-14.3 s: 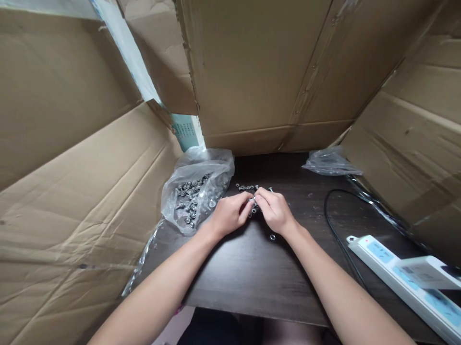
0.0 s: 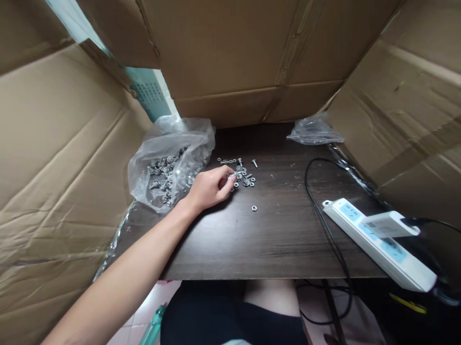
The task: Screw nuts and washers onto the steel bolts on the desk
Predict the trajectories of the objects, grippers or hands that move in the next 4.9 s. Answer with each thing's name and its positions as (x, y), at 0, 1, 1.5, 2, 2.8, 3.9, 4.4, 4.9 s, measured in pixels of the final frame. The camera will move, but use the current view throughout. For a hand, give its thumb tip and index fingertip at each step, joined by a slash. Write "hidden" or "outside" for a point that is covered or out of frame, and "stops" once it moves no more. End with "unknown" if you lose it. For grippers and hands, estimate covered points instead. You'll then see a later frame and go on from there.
left hand: (235, 178)/(233, 179) (234, 179)/(233, 179) (233, 176)/(234, 175) (233, 175)/(235, 173) (233, 177)/(235, 177) (227, 171)/(227, 180) stops

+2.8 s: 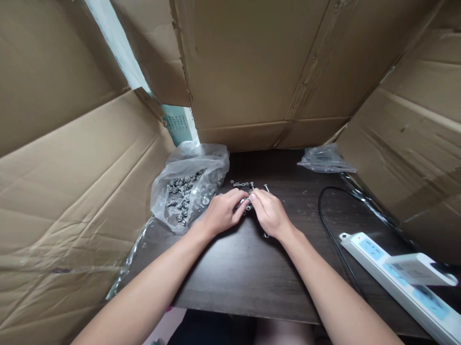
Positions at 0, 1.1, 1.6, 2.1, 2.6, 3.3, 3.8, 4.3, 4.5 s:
right hand: (252, 194)/(255, 205) (264, 184)/(269, 201) (267, 195)/(265, 205) (268, 206)/(265, 217) (265, 188)/(263, 175) (276, 189)/(269, 185) (261, 186)/(273, 202) (253, 192)/(256, 207) (252, 191)/(258, 210)

